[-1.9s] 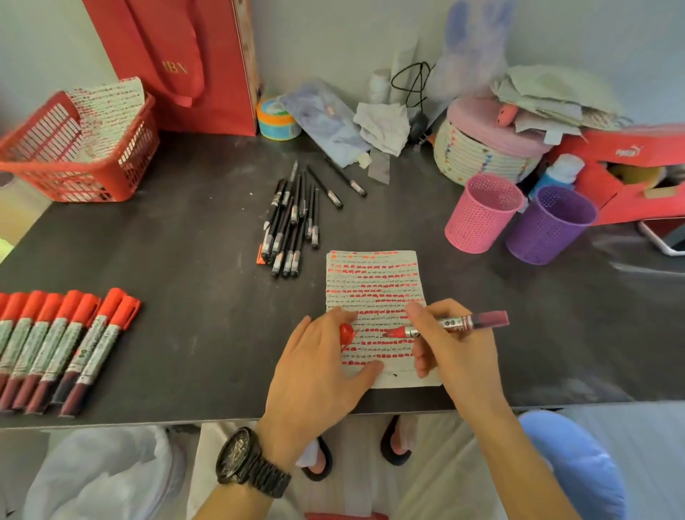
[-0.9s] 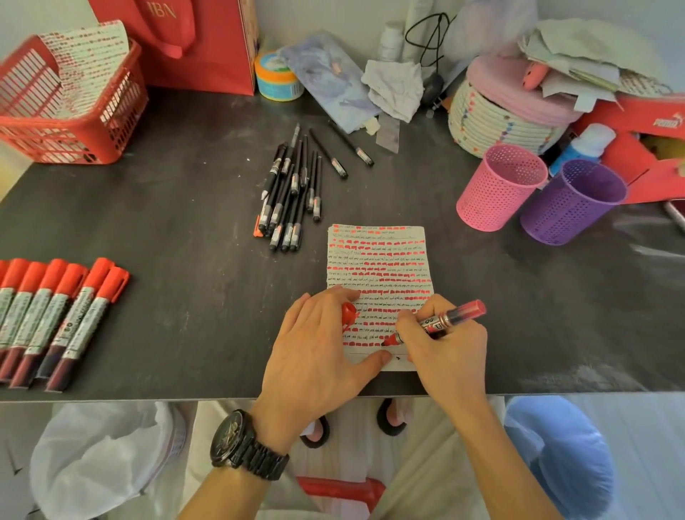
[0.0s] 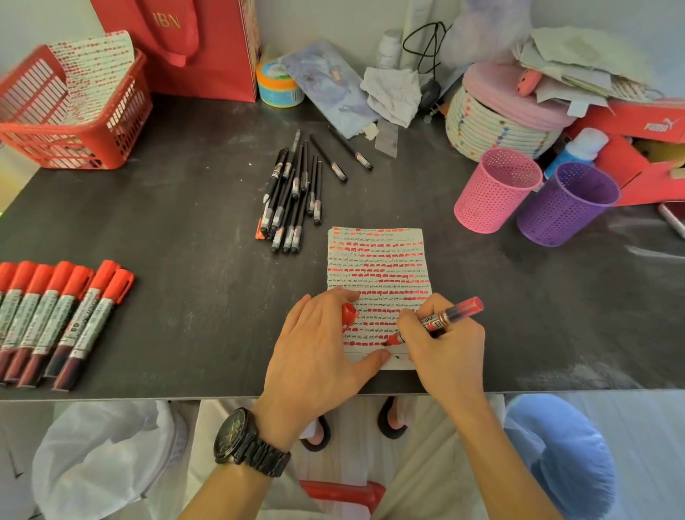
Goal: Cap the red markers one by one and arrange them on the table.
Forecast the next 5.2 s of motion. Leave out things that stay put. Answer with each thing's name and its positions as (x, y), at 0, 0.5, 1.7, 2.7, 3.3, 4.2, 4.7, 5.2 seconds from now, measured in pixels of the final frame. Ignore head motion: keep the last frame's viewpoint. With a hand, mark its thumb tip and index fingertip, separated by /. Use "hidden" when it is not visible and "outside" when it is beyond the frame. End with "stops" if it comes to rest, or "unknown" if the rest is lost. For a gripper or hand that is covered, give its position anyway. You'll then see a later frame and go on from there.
red marker: (435, 323) (435, 323) (431, 470) (363, 488) (322, 443) (310, 362) (121, 304) (94, 373)
red marker cap: (348, 314) (349, 314) (317, 474) (324, 479) (306, 414) (278, 315) (138, 279) (135, 283)
left hand: (389, 351)/(354, 296) (389, 351)/(354, 296) (340, 476)/(334, 456) (343, 492)/(350, 469) (284, 312)/(276, 367) (290, 341)/(279, 320) (130, 295)/(128, 283) (152, 279)/(147, 252)
right hand: (403, 309)/(407, 326) (401, 312)/(406, 327) (430, 448)/(422, 474) (372, 482)/(366, 493) (340, 445)/(309, 466) (331, 369)/(311, 383) (207, 334)/(209, 297) (213, 334)/(215, 303)

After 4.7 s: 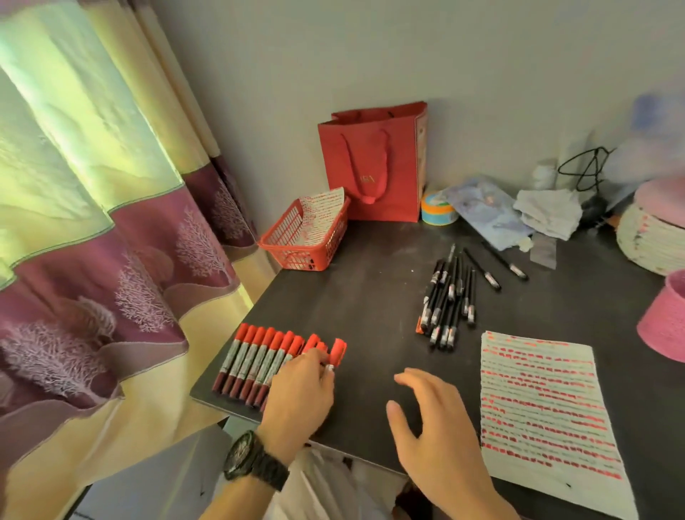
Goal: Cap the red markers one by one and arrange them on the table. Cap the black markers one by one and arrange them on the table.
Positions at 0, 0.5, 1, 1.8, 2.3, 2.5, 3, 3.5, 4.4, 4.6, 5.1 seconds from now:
red marker: (329, 368) (300, 416) (306, 402) (315, 381) stops
black retractable pen: (435, 280) (435, 280) (435, 280) (426, 309) (501, 466) (535, 490) outside (649, 452) (639, 462) stops
left hand: (331, 363)/(329, 354) (341, 353)/(338, 332) (402, 314)/(396, 300) (400, 337)/(401, 334) (458, 473)/(456, 453) (488, 488)/(478, 462) outside/(525, 502) (563, 479)/(546, 426) stops
right hand: (384, 405)/(387, 376) (382, 408)/(383, 382) (384, 411)/(383, 379) (425, 370)/(415, 366) (571, 446)/(539, 460) (608, 475)/(569, 481) (569, 503)/(527, 503) (578, 418)/(588, 440) (573, 437)/(585, 461) stops

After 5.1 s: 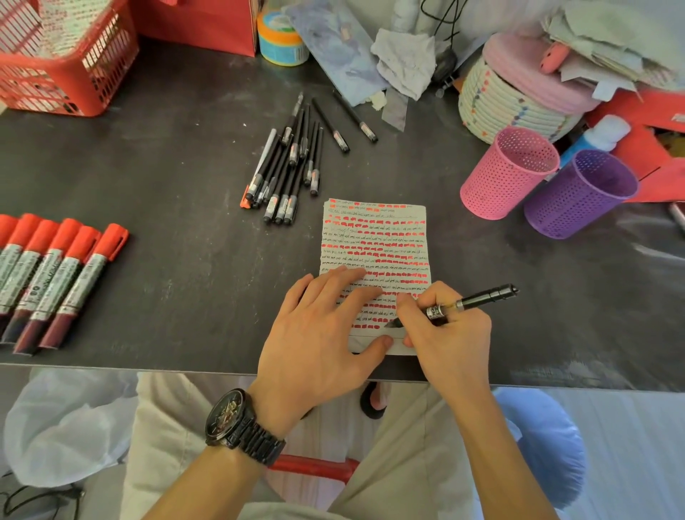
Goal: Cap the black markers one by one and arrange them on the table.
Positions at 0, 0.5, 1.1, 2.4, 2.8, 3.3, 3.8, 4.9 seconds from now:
black retractable pen: (451, 309) (451, 308) (474, 308) (386, 349) (379, 345) (416, 350) (550, 494) (498, 433)
left hand: (388, 338)/(376, 292) (389, 337)/(376, 292) (392, 339)/(381, 291) (326, 354)/(330, 332) (315, 354)/(320, 334) (421, 304)/(444, 287) (601, 364)/(630, 325) (597, 344)/(611, 320)
right hand: (403, 295)/(409, 315) (402, 296)/(410, 316) (433, 278)/(434, 305) (454, 336)/(430, 351) (460, 325)/(421, 342) (446, 410)/(440, 385) (547, 502)/(536, 504) (475, 450)/(492, 448)

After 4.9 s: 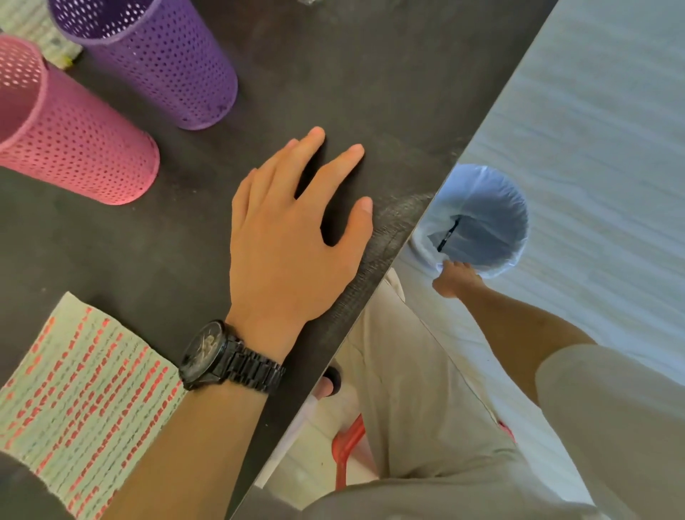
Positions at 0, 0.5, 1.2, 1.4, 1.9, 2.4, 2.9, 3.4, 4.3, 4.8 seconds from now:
slim white pen: outside outside outside outside outside outside outside (218, 410) (183, 387) (182, 386)
left hand: (361, 199)/(351, 145) (322, 222)/(315, 181) outside outside outside outside outside outside (176, 513)/(128, 504) (173, 517)/outside
right hand: (438, 281)/(448, 260) (442, 242)/(438, 219) (138, 356)/(112, 301) (146, 365)/(122, 301) (121, 416)/(124, 307) (121, 421)/(120, 307) outside (164, 419)/(177, 501) (124, 440)/(165, 462) (137, 434)/(165, 462)

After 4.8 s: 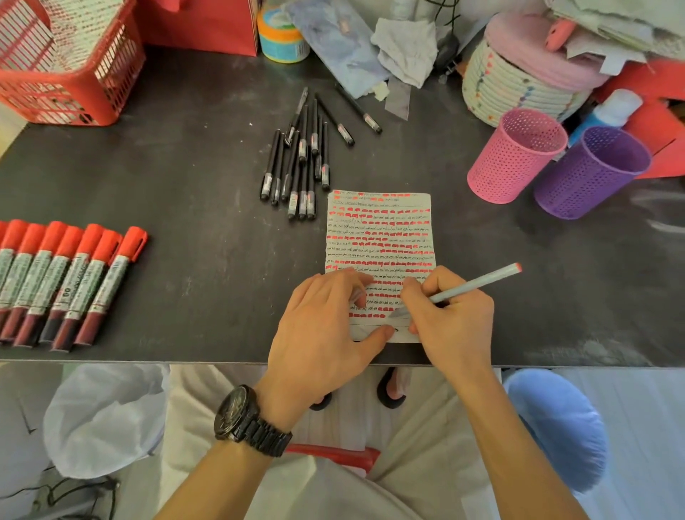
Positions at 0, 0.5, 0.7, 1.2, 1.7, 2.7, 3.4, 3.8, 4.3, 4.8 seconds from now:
slim white pen: (460, 288) (463, 290) (462, 290) (488, 279) (460, 274) (452, 279) outside outside (664, 454) (656, 403)
clear pen cap with orange clip: hidden hidden hidden hidden (352, 288) (359, 294) outside (579, 445) hidden hidden
left hand: (391, 329)/(362, 303) (391, 332)/(363, 303) (389, 331)/(363, 301) (361, 289)/(372, 267) (359, 294)/(367, 273) (367, 301)/(375, 279) (395, 297)/(399, 272) (592, 332)/(606, 293) (617, 347)/(632, 311) (615, 344)/(628, 309)
right hand: (410, 280)/(419, 305) (411, 279)/(420, 302) (412, 280)/(420, 303) (448, 272)/(438, 278) (432, 276)/(423, 282) (426, 273)/(413, 276) (629, 439)/(619, 408) (554, 476)/(541, 469) (540, 464)/(529, 457) (509, 445)/(518, 446)

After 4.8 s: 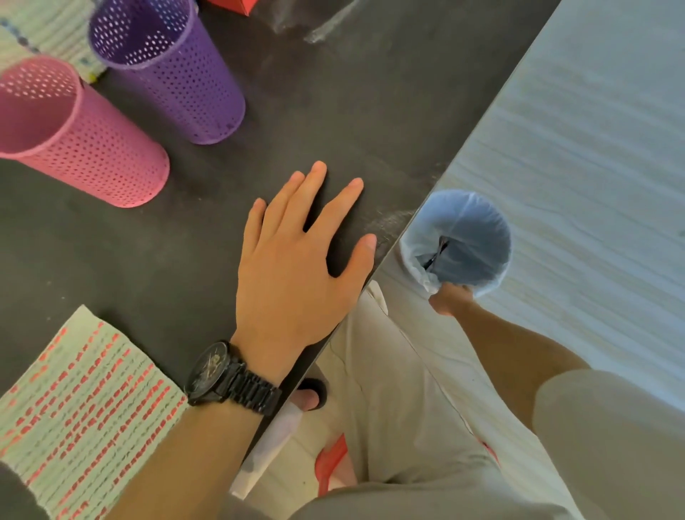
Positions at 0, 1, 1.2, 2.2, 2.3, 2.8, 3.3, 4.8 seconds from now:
slim black pen: outside outside outside (101, 498) (163, 511) (241, 336) (170, 398) (201, 371)
clear pen cap with black clip: outside outside outside outside outside outside (131, 450) (119, 457)
left hand: (366, 235)/(353, 179) outside outside outside outside outside (163, 489)/(106, 446) (171, 483)/(91, 460)
right hand: (437, 297)/(446, 284) (212, 340)/(187, 318) (207, 346)/(188, 310) outside outside (175, 364)/(180, 412) (49, 472)/(109, 470) (144, 419)/(162, 440)

